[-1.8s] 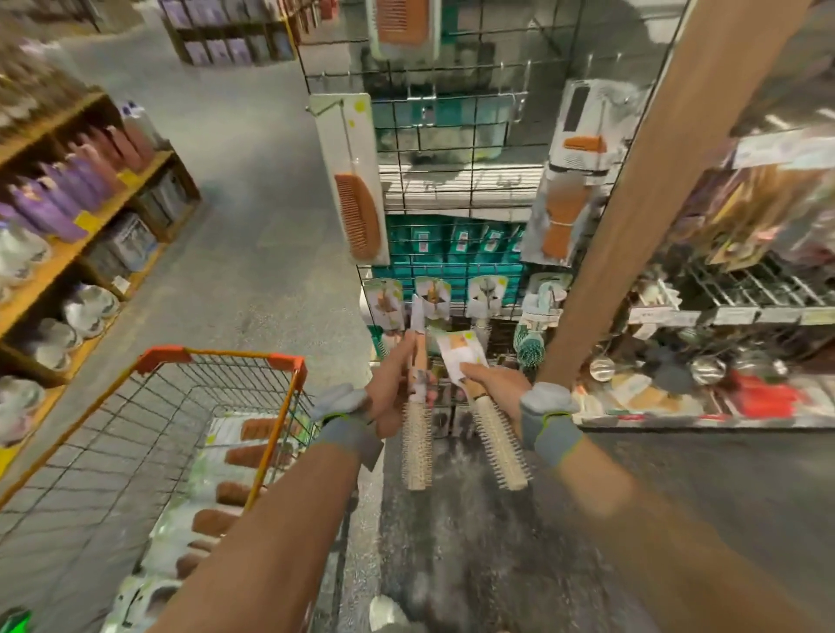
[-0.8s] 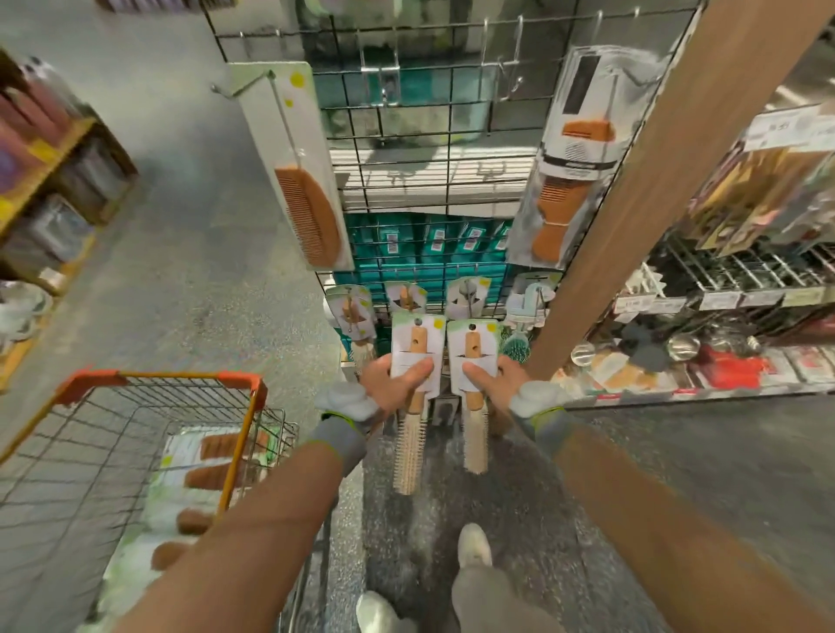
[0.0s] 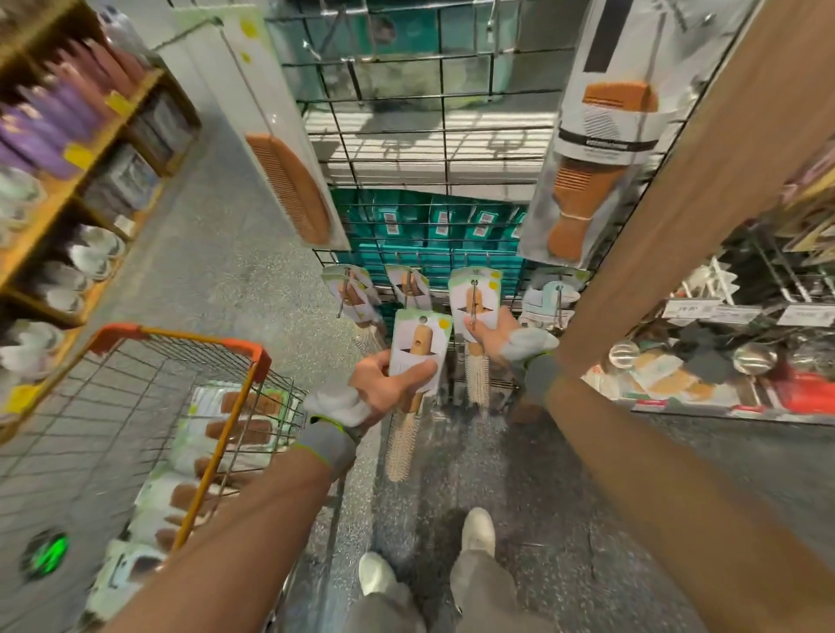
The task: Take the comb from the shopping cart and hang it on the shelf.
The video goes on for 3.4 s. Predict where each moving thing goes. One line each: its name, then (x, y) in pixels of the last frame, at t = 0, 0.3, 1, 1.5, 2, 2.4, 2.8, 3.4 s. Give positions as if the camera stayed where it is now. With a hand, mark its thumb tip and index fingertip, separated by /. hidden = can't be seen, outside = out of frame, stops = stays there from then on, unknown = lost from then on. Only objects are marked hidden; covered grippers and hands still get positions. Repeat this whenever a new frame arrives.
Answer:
round wooden hairbrush on a card: (412, 398) (407, 396) (402, 384) (401, 377) (389, 376) (400, 362) (397, 358) (404, 320)
round wooden hairbrush on a card: (476, 337) (467, 329) (464, 306) stops
left hand: (431, 365)/(419, 367) (426, 364)/(416, 360) (420, 360)/(414, 357) (416, 342)/(389, 339) (407, 363)/(397, 349) (390, 354)/(396, 337) (384, 327)/(380, 343) (390, 331)/(384, 294)
right hand: (467, 318)/(493, 315) (462, 316)/(486, 315) (488, 317)/(496, 321) (445, 343)/(437, 346) (412, 326)/(407, 328) (419, 335)/(414, 347) (420, 329)/(422, 346) (439, 303)/(432, 309)

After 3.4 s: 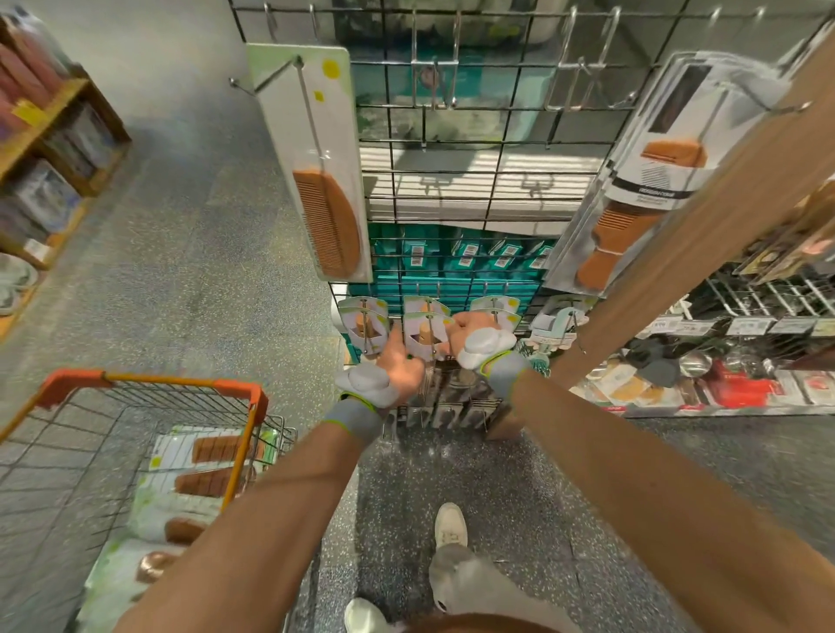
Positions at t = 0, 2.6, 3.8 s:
packaged wooden comb with handle: hidden (162, 573) (164, 597)
left hand: (415, 362)/(402, 324) outside (113, 610)/(120, 610)
right hand: (460, 331)/(459, 338) (163, 549)/(188, 509) (142, 578)/(156, 556)

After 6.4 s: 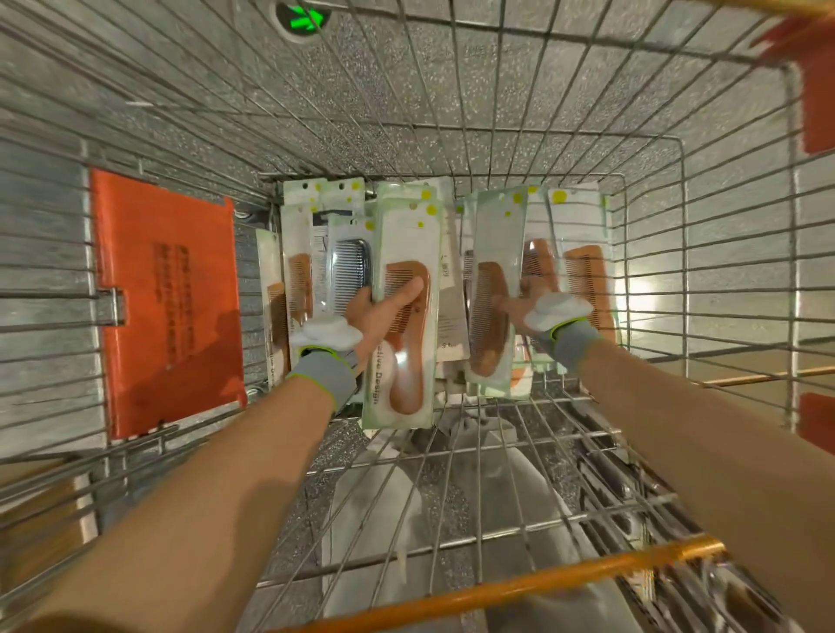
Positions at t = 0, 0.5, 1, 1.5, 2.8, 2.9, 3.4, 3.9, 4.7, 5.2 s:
packaged curved wooden comb without handle: (493, 294) (628, 326) hidden hidden hidden hidden hidden hidden hidden hidden
packaged wooden comb with handle: (403, 316) (491, 331) hidden hidden hidden hidden hidden hidden hidden hidden
left hand: (425, 277)/(409, 282) (594, 245)/(517, 238) unknown
right hand: (493, 293)/(513, 286) (666, 306)/(681, 298) unknown

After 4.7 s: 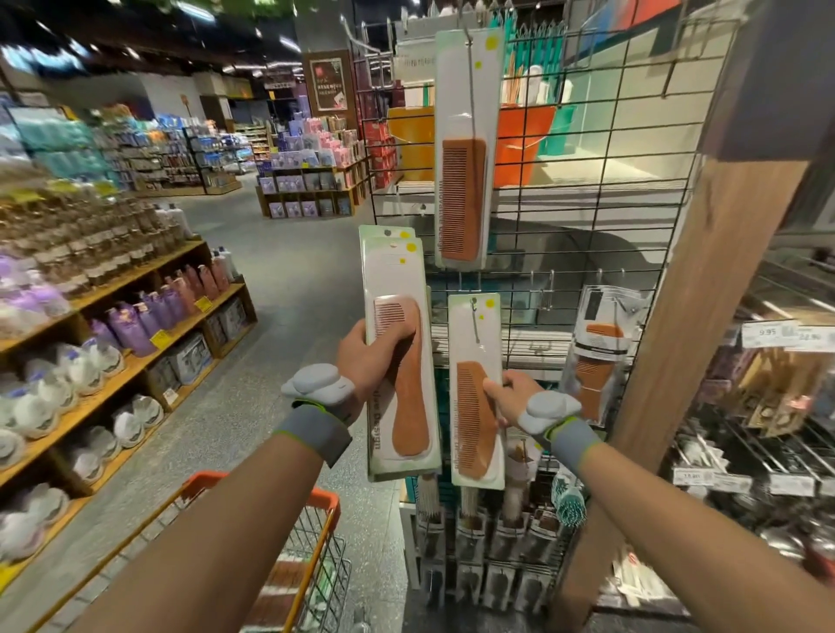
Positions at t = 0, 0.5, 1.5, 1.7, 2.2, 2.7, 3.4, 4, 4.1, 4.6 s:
packaged curved wooden comb without handle: (476, 392) (473, 351) hidden hidden (474, 372) stops
packaged wooden comb with handle: (401, 356) (412, 361) (457, 330) (517, 289) (641, 161) (615, 165) (586, 140) (654, 12) stops
packaged wooden comb with handle: hidden hidden (400, 322) (442, 284) (508, 214) (506, 216) (532, 216) (562, 216) (585, 212) (714, 165)
packaged wooden comb with handle: hidden hidden hidden hidden hidden hidden hidden (504, 274) (510, 266) (585, 237)
left hand: (410, 316)/(398, 315) (417, 334)/(410, 335) (423, 286)/(430, 295) (465, 241)/(462, 256) (524, 172)/(511, 184) (515, 173)/(498, 182) (548, 176)/(529, 191) (516, 182)/(542, 210) (522, 188)/(540, 209) (601, 145)/(582, 167)
right hand: (480, 379)/(494, 400) (474, 345)/(488, 361) (474, 290)/(473, 336) (529, 263)/(525, 295) (647, 147)/(639, 164) (614, 156)/(603, 188) (579, 160)/(575, 200) (571, 184)/(574, 201) (593, 181)/(588, 207) (740, 144)/(717, 175)

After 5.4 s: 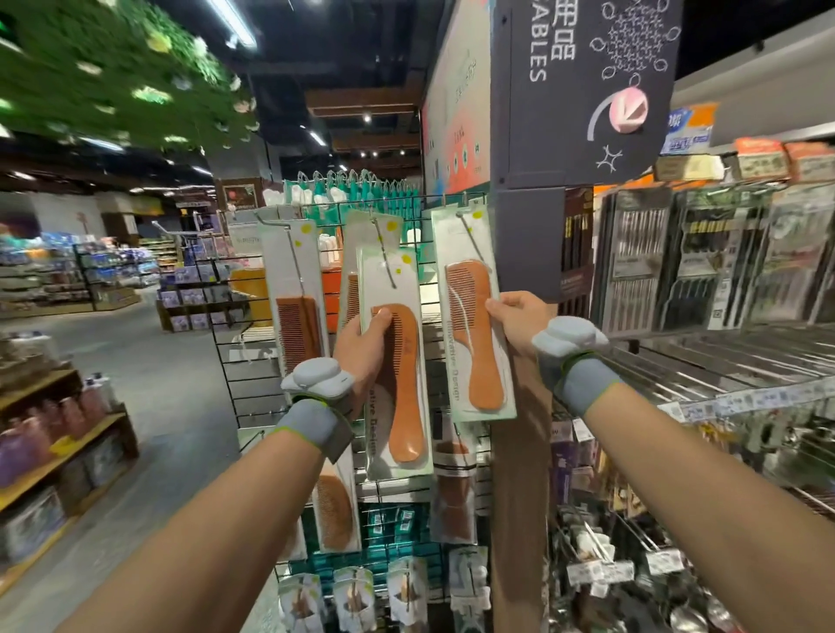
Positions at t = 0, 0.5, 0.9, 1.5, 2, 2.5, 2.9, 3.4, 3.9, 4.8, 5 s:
packaged wooden comb with handle: (474, 313) (454, 303) (444, 276) stops
packaged wooden comb with handle: (395, 365) (388, 362) (386, 370) (397, 349) (396, 334) (384, 315) (385, 312) (377, 295) stops
packaged wooden comb with handle: hidden hidden hidden (316, 369) (296, 368) (317, 367) (330, 369) (409, 351) (475, 332) (480, 303) (478, 304)
left hand: (388, 307)/(390, 312) (384, 309)/(384, 317) (378, 316)/(381, 324) (318, 317)/(323, 334) (301, 315)/(307, 331) (319, 315)/(320, 334) (339, 315)/(342, 324) (406, 300)/(404, 309) (450, 301)/(453, 299) (466, 274)/(465, 289) (470, 272)/(469, 290)
right hand: (489, 300)/(487, 317) (469, 303)/(476, 304) (395, 338)/(405, 347) (404, 326)/(412, 319) (394, 303)/(406, 304) (383, 299)/(402, 299) (390, 296)/(398, 308) (424, 307)/(431, 336) (489, 289)/(489, 298) (495, 279)/(505, 288) (493, 280)/(503, 291)

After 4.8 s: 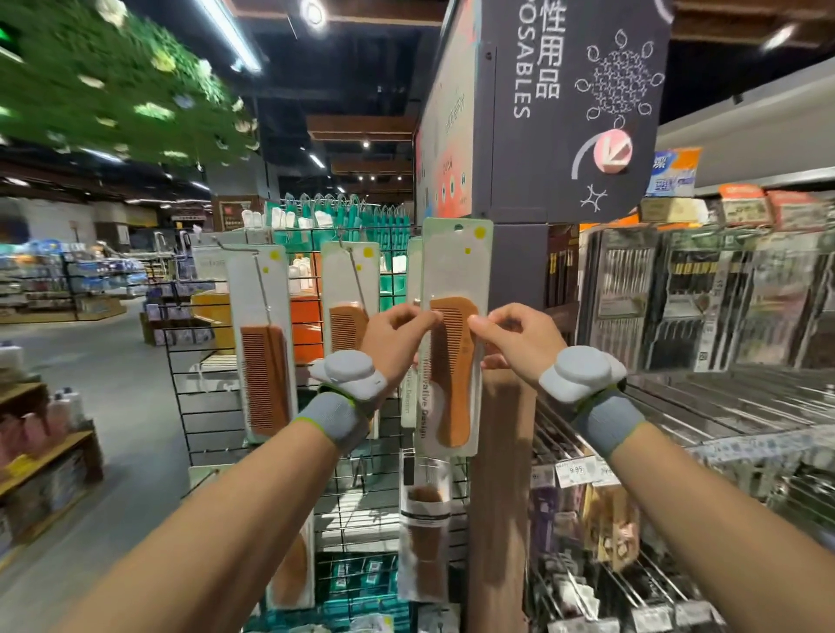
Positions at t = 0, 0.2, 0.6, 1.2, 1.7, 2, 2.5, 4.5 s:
packaged wooden comb with handle: (453, 342) (450, 343) (444, 353) (449, 359) (442, 378) (451, 366) (439, 335) hidden
left hand: (439, 311)/(437, 327) (442, 309)/(441, 328) (436, 312)/(428, 333) (447, 303)/(432, 328) (443, 305)/(430, 332) (435, 326)/(418, 319) (431, 319)/(411, 331) outside
right hand: (469, 317)/(479, 327) (467, 318)/(477, 330) (460, 323)/(473, 339) (469, 315)/(475, 328) (464, 323)/(470, 330) (459, 316)/(470, 324) (447, 347)/(442, 351) outside

